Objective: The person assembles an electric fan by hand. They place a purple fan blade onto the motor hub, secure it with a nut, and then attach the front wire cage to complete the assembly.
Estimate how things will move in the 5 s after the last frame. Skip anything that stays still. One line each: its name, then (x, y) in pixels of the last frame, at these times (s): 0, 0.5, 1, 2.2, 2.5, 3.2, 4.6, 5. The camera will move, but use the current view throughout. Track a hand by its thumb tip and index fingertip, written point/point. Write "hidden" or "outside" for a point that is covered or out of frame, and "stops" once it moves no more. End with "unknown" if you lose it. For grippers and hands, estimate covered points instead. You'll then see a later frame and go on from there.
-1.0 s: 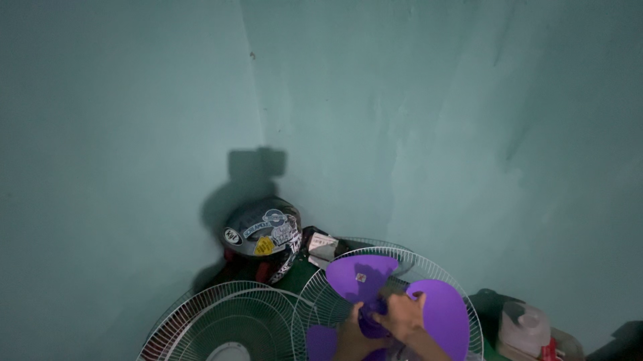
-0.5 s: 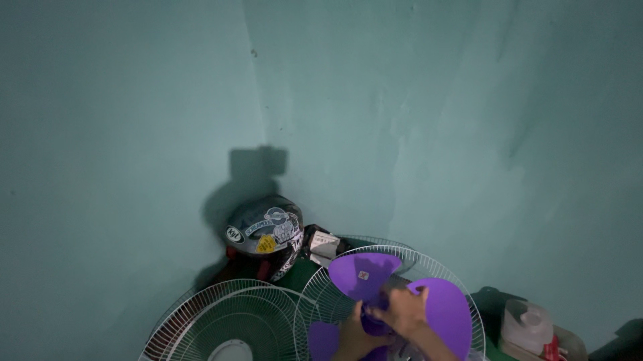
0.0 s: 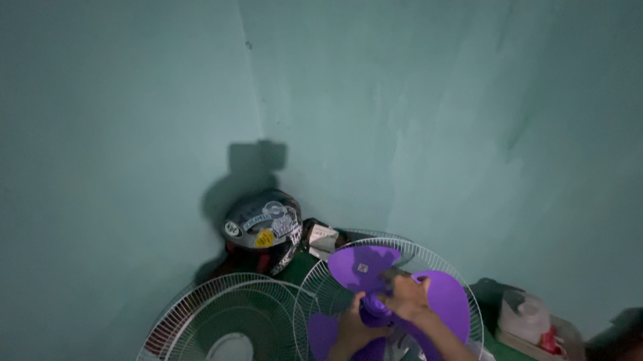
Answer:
right hand: (378, 299)/(381, 276) (383, 302)/(381, 273) (378, 303)/(374, 283) (382, 296)/(391, 260) (378, 306)/(390, 274) (375, 304)/(388, 275) (374, 310)/(379, 289) (378, 317)/(380, 294)

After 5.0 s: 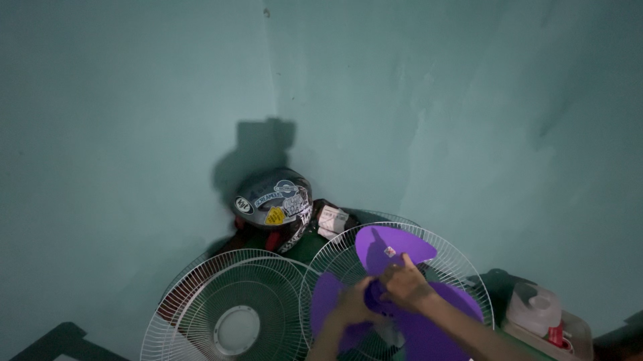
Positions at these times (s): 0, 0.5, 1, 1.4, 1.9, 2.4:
purple three-blade fan propeller: (382, 298) (380, 295) (377, 294) (378, 292) (387, 289) (390, 287)
purple blade nut: (381, 291) (380, 288) (378, 287) (380, 286) (390, 281) (390, 281)
left hand: (386, 321)/(376, 280) (389, 316)/(375, 277) (382, 318)/(374, 277) (387, 315)/(373, 274) (404, 339)/(383, 296) (350, 334)/(316, 317)
right hand: (383, 299)/(386, 277) (375, 290)/(389, 291) (375, 285)/(374, 275) (377, 292)/(388, 271) (398, 342)/(396, 323) outside

